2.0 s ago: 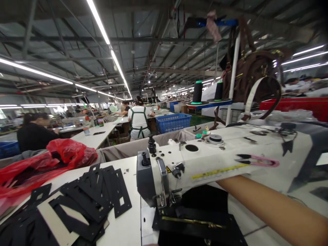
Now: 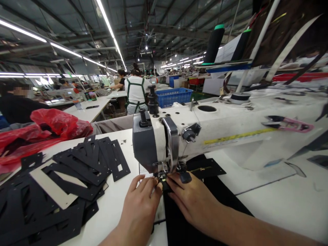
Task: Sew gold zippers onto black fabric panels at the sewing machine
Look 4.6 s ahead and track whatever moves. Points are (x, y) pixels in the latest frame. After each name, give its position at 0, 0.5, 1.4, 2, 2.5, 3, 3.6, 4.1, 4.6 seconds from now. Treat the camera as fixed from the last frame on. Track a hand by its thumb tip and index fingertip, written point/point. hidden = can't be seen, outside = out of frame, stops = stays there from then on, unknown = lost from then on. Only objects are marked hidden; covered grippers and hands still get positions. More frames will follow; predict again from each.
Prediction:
black fabric panel with gold zipper: (195, 202) (195, 204) (195, 204) (193, 199) (182, 206) (174, 243) outside outside (206, 234)
left hand: (156, 191)/(164, 188) (160, 190)/(165, 187) (156, 185)/(161, 188) (156, 181)/(159, 187) (153, 197)/(162, 192) (152, 220)/(161, 210) (184, 235)/(181, 230) (175, 208)/(181, 208) outside
right hand: (173, 190)/(165, 188) (171, 191)/(167, 189) (172, 188)/(164, 183) (170, 186)/(162, 181) (184, 222)/(180, 197) outside (228, 241)/(214, 245) outside (201, 183)/(191, 176)

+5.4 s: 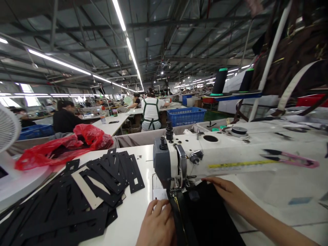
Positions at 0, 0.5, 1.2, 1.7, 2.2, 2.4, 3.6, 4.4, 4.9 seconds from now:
black fabric panel with gold zipper: (202, 219) (210, 237) (218, 245) (211, 239) outside outside (211, 243) outside (207, 238)
left hand: (178, 220)/(176, 216) (173, 231)/(178, 231) (175, 228)/(180, 223) (167, 223)/(178, 207) (172, 221)/(182, 219) (171, 222)/(182, 219) outside outside outside
right hand: (207, 181)/(200, 182) (212, 191)/(205, 189) (205, 182)/(208, 185) (186, 213)/(175, 202) (185, 213)/(178, 201) (186, 213)/(177, 202) outside outside (194, 245)/(182, 218)

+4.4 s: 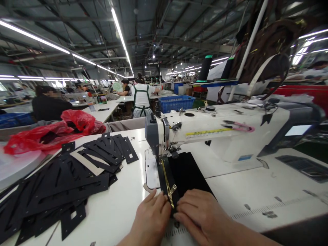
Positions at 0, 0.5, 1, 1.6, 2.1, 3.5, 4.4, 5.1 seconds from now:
black fabric panel with gold zipper: (184, 183) (182, 181) (181, 173) (178, 167) (176, 166) (180, 165) (180, 160) (180, 155)
left hand: (167, 206)/(172, 208) (168, 201)/(170, 205) (165, 187)/(168, 191) (163, 174)/(166, 178) (163, 172)/(165, 177) (162, 171)/(166, 172) (160, 172)/(166, 174) (159, 165)/(162, 167)
right hand: (179, 209)/(174, 210) (174, 186)/(167, 174) (170, 176)/(165, 166) (168, 164)/(162, 162) (168, 167)/(161, 163) (167, 159)/(168, 162) (171, 173)/(164, 169) (167, 163)/(160, 163)

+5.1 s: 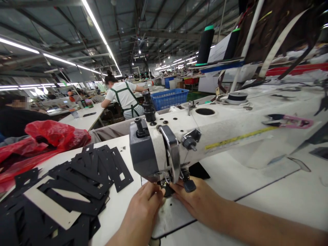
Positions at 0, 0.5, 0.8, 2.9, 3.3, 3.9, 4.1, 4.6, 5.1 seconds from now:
black fabric panel with gold zipper: (191, 174) (191, 175) (192, 174) (213, 213) (213, 215) (209, 217) (209, 215) (205, 210) (205, 210)
left hand: (163, 195)/(167, 196) (162, 194)/(167, 199) (162, 194)/(167, 200) outside/(239, 225) (164, 210)/(168, 198) (164, 204)/(169, 196) (164, 204)/(170, 196) (164, 199)/(167, 194) (162, 193)/(165, 194)

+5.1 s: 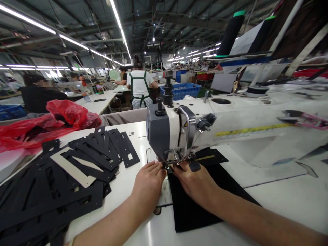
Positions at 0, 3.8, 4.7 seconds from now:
black fabric panel with gold zipper: (202, 190) outside hidden
right hand: (179, 171)/(171, 169) outside/(236, 239) outside

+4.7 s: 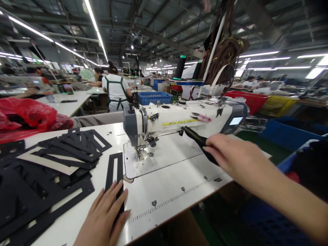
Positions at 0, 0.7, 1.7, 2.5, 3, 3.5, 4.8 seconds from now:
black fabric panel with gold zipper: (202, 143) (168, 179) (171, 181) (167, 177) (167, 183) (164, 177) (167, 173)
black slotted zipper frame piece: (114, 184) (113, 181) (113, 181) (113, 181) (131, 182) (147, 183) (147, 181)
left hand: (128, 216)/(130, 191) (164, 204)/(150, 168) (161, 217)/(148, 166) (140, 211)/(132, 168) unknown
right hand: (202, 151)/(205, 152) (174, 169)/(176, 156) (179, 162)/(172, 158) (155, 173)/(148, 161) (153, 174)/(144, 164) (150, 179)/(141, 167) (151, 178)/(145, 160)

